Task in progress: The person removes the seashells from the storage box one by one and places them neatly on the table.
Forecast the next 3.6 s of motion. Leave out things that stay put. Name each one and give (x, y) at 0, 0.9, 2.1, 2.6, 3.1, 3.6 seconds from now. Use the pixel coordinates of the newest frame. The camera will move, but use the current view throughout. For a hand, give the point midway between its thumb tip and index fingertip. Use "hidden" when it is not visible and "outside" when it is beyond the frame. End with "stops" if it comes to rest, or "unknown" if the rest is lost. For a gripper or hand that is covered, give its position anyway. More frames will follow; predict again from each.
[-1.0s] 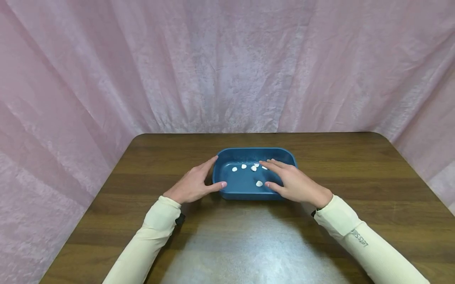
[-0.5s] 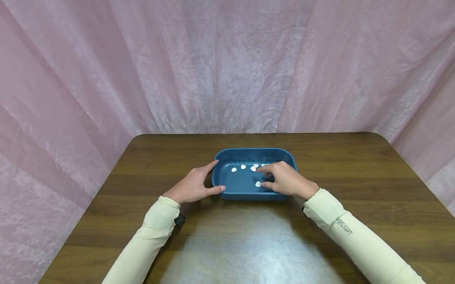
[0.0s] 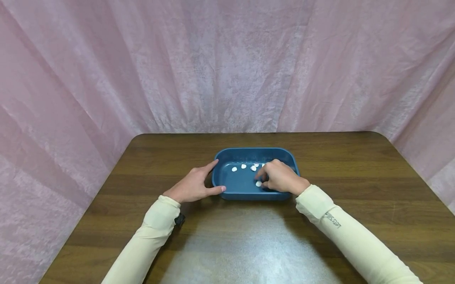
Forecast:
small white seashell: (259, 184) (259, 184) (245, 191) (237, 211) (230, 215) (229, 214)
right hand: (255, 183) (255, 183) (243, 192) (235, 211) (231, 213) (230, 213)

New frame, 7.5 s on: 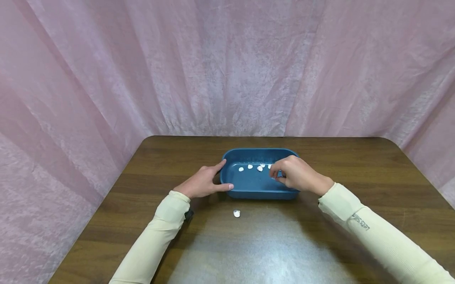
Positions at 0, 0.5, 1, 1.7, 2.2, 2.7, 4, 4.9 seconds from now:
right hand: (270, 179) (262, 189) (253, 209) (242, 216) (250, 207) (258, 193) (278, 169) (278, 168)

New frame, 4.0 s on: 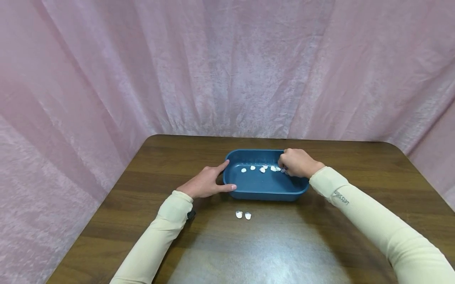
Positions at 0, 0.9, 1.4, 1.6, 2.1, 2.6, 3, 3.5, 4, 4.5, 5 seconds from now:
small white and lilac seashell: (283, 170) (283, 171) (284, 171) (284, 170) (279, 177) (274, 184) (272, 189) (268, 199) (266, 214) (259, 216) (258, 215)
right hand: (281, 170) (281, 170) (280, 170) (280, 171) (275, 177) (270, 184) (268, 191) (264, 200) (262, 215) (256, 218) (255, 216)

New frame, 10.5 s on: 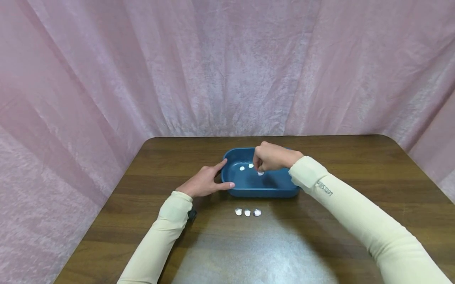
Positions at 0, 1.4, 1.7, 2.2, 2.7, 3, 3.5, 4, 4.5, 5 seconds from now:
small white seashell: (260, 173) (266, 192) (267, 195) (269, 208) (268, 215) stops
right hand: (256, 172) (262, 190) (263, 193) (267, 205) (268, 212) (267, 210) (267, 210) (266, 209) (267, 209) (262, 210)

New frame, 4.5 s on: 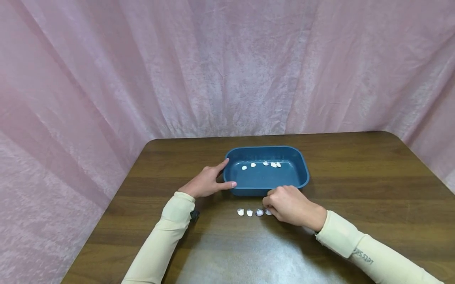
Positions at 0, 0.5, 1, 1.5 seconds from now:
right hand: (268, 208) (263, 209) (259, 195) (256, 169)

